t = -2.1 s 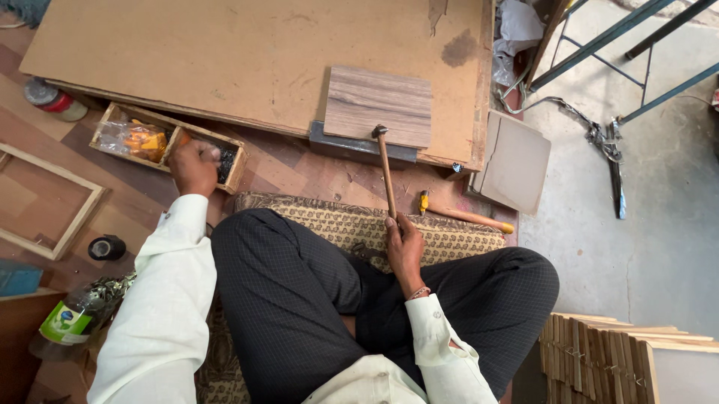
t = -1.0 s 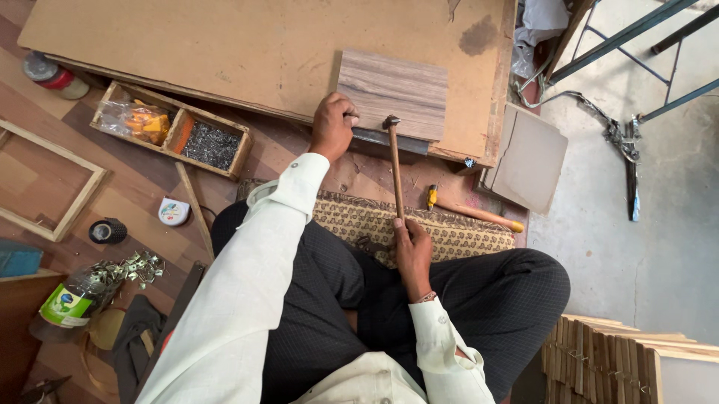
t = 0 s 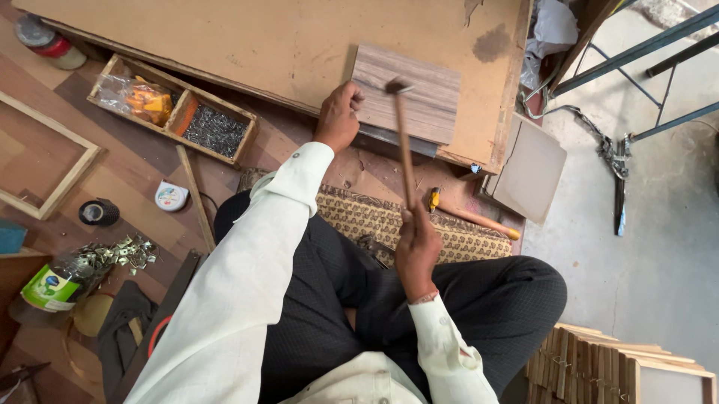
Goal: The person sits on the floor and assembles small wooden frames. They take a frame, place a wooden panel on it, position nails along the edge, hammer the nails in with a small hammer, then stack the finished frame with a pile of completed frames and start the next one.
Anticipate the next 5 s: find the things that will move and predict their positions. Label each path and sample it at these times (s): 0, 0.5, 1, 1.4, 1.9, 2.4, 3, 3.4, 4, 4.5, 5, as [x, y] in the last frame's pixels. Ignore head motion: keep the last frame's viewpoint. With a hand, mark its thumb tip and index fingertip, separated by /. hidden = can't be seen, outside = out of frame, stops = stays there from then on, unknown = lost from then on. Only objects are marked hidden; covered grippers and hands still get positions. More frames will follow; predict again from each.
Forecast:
wooden frame with wood-grain panel: [403, 93] [404, 94] [405, 92] [403, 92] [403, 92] [396, 93] [379, 94] [392, 78] stops
small wooden-handled hammer: [406, 151] [405, 151] [391, 166] [430, 152] [443, 154] [455, 186] [452, 201] [445, 201] stops
left hand: [349, 111]/[358, 98] [348, 112]/[355, 99] [351, 110]/[358, 96] [349, 111]/[357, 98] [350, 112]/[358, 98] [349, 104]/[339, 90] [382, 158]/[388, 131] [361, 130]/[381, 117] [229, 116]/[225, 108] [225, 134]/[229, 131] [257, 104]/[262, 93]
right hand: [406, 214]/[411, 202] [409, 212]/[412, 201] [404, 216]/[410, 206] [425, 208]/[423, 205] [437, 206]/[432, 206] [450, 223]/[438, 223] [443, 231]/[431, 226] [432, 230]/[422, 226] [424, 228]/[419, 231] stops

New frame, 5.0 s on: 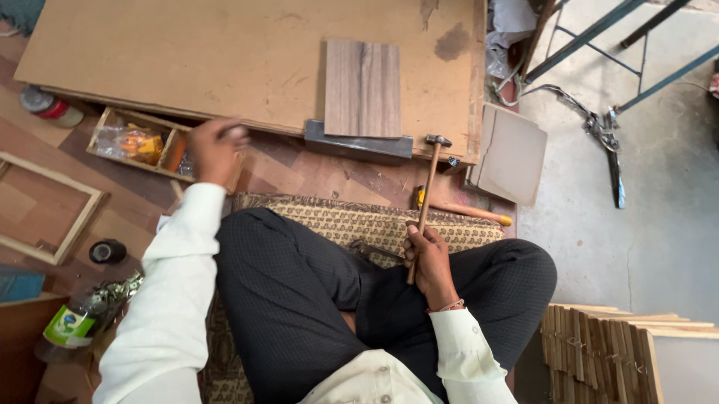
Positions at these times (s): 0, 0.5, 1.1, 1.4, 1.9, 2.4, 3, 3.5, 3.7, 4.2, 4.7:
small wooden-handled hammer: [427, 196] [427, 195] [428, 192] [399, 175] [393, 172] [403, 160] [404, 159] [400, 164] [393, 172] [425, 173] [421, 183]
left hand: [239, 132]/[243, 121] [360, 129]/[362, 127] [364, 132]/[364, 131] [360, 133]/[365, 131] [362, 132]/[366, 130] [355, 131]/[354, 129] [355, 131]/[354, 130] [354, 126]/[354, 123] [353, 129]/[355, 127] [352, 130]/[350, 122] [345, 126]/[337, 118]
right hand: [411, 227]/[408, 229] [410, 229]/[406, 230] [420, 228]/[409, 227] [408, 226]/[413, 215] [408, 226]/[415, 212] [410, 222]/[416, 208] [410, 221]/[414, 207] [412, 222]/[417, 211] [407, 224]/[412, 213] [421, 216]/[413, 217] [418, 215]/[406, 214]

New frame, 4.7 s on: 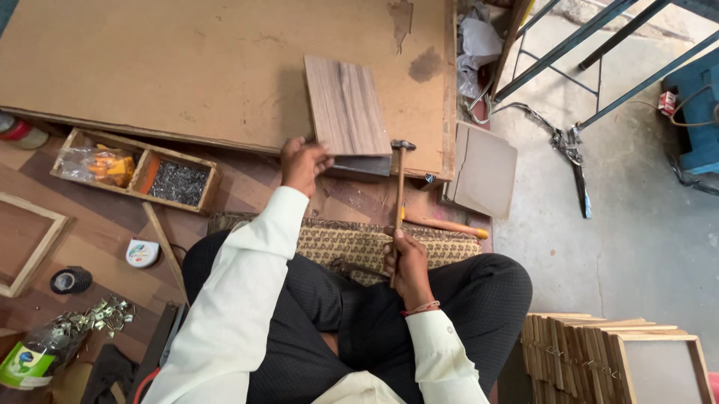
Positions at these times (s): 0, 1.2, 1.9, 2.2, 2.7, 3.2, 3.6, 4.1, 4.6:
wooden frame with wood-grain panel: [347, 107] [343, 140] [344, 137] [344, 137] [344, 137] [344, 137] [344, 137] [351, 136] [353, 137]
small metal hanger hook: hidden hidden hidden hidden hidden [236, 250] [365, 223] [365, 202] [365, 191]
left hand: [324, 144]/[315, 137] [332, 177]/[334, 177] [344, 225]/[339, 212] [155, 301]/[144, 287] [147, 300]/[141, 293] [232, 256]/[226, 247] [355, 216]/[353, 212] [350, 187]/[349, 179] [356, 191]/[356, 185]
right hand: [398, 231]/[387, 231] [431, 218]/[427, 213] [429, 212]/[427, 207] [426, 211]/[423, 209] [421, 215]/[417, 213] [361, 242]/[360, 230] [378, 229]/[375, 226] [371, 205]/[369, 204] [373, 193]/[369, 195]

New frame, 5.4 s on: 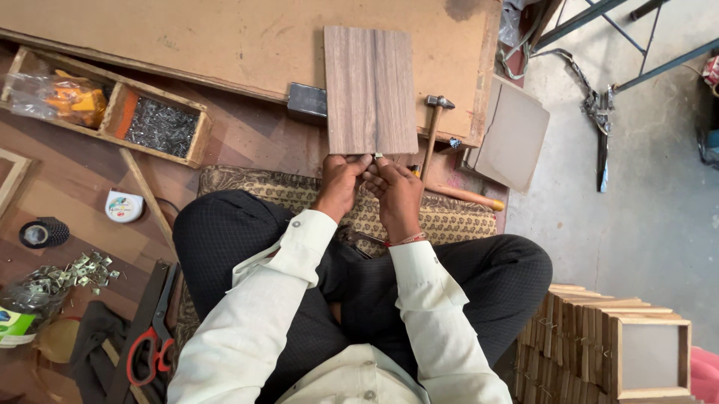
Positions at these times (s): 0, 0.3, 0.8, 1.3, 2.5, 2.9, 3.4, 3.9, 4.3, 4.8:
wooden frame with wood-grain panel: [371, 91] [370, 91] [370, 93] [369, 92] [362, 54] stops
small wooden-handled hammer: [429, 150] [429, 150] [429, 150] [429, 150] [429, 150] [411, 163] [408, 161] [405, 161] [407, 161] [414, 162]
small metal hanger hook: [377, 156] [378, 156] [374, 157] [376, 156] [356, 117] stops
left hand: [367, 156]/[370, 152] [367, 156]/[370, 151] [366, 156]/[371, 154] [360, 158]/[363, 150] [263, 83]/[261, 72] [177, 131]/[182, 121] [171, 127]/[176, 119] [173, 119]/[178, 117] [193, 95]/[191, 84] [354, 95]/[356, 94]
right hand: [385, 161]/[378, 159] [383, 158]/[378, 158] [380, 156]/[376, 156] [389, 160]/[385, 158] [401, 155]/[422, 132] [395, 206]/[410, 187] [389, 196]/[403, 186] [385, 196]/[400, 187] [387, 195]/[400, 186] [396, 195]/[401, 187]

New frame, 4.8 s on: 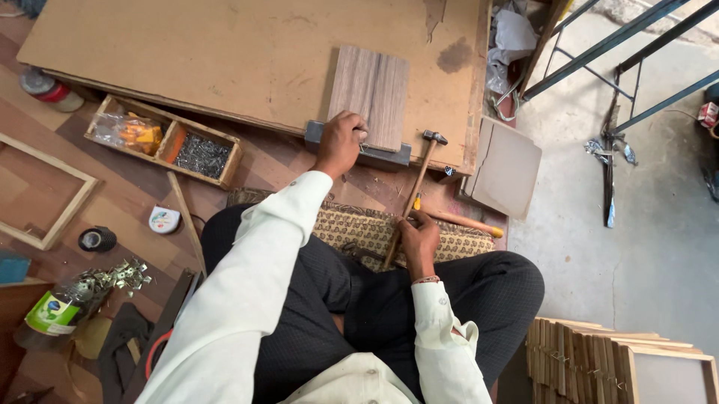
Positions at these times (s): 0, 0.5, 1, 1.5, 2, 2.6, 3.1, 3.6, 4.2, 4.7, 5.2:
wooden frame with wood-grain panel: [368, 98] [368, 98] [369, 95] [369, 94] [370, 94] [371, 96] [370, 94] [369, 96] [368, 98] [365, 108] [420, 162]
small wooden-handled hammer: [416, 191] [420, 191] [391, 188] [391, 181] [395, 179] [392, 183] [402, 172] [400, 180] [409, 197] [407, 198] [400, 233]
small metal hanger hook: [362, 148] [362, 148] hidden hidden hidden hidden hidden hidden [364, 150] [384, 157] [440, 181]
left hand: [361, 131]/[363, 130] [362, 139]/[362, 138] [360, 142]/[365, 141] [363, 143]/[366, 142] [351, 136]/[353, 136] [352, 138]/[354, 136] [354, 139]/[355, 137] [353, 140]/[355, 136] [340, 135]/[327, 124] [353, 132]/[351, 133] [366, 173]/[371, 177]
right hand: [399, 219]/[404, 213] [415, 209]/[405, 210] [394, 232]/[399, 222] [393, 231]/[399, 219] [392, 229]/[398, 220] [396, 228]/[401, 220] [398, 232]/[403, 221] [400, 232]/[400, 224] [405, 223]/[390, 223] [405, 220]/[393, 222] [435, 184]/[429, 176]

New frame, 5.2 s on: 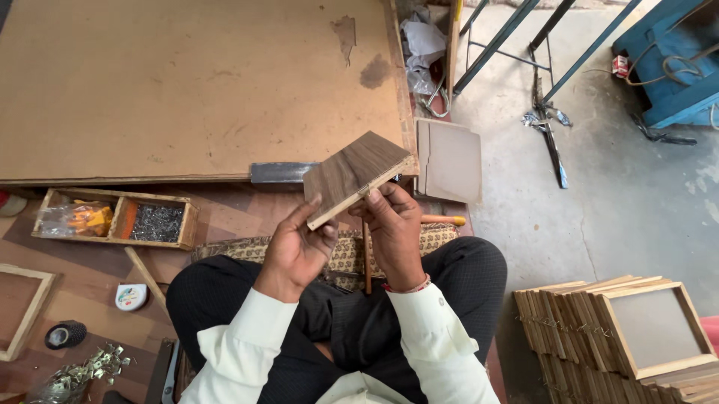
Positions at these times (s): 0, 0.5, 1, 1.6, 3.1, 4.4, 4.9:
wooden frame with wood-grain panel: [354, 177] [356, 194] [367, 200] [358, 209] [303, 170] [301, 155] [347, 147]
small wooden-handled hammer: [366, 241] [366, 241] [366, 241] [366, 241] [438, 225] [400, 226] [389, 301]
small metal hanger hook: [368, 191] [365, 202] [388, 223] hidden hidden [355, 233] [384, 243]
left hand: [311, 199]/[317, 202] [314, 218]/[323, 220] [328, 230]/[338, 229] [361, 272]/[376, 268] [303, 210]/[317, 197] [309, 233]/[322, 213] [351, 252]/[363, 228]
right hand: [373, 193]/[366, 187] [369, 212]/[369, 196] [400, 231]/[390, 217] [381, 273]/[384, 240] [423, 257]/[417, 250] [402, 225]/[392, 222] [416, 240]/[397, 224]

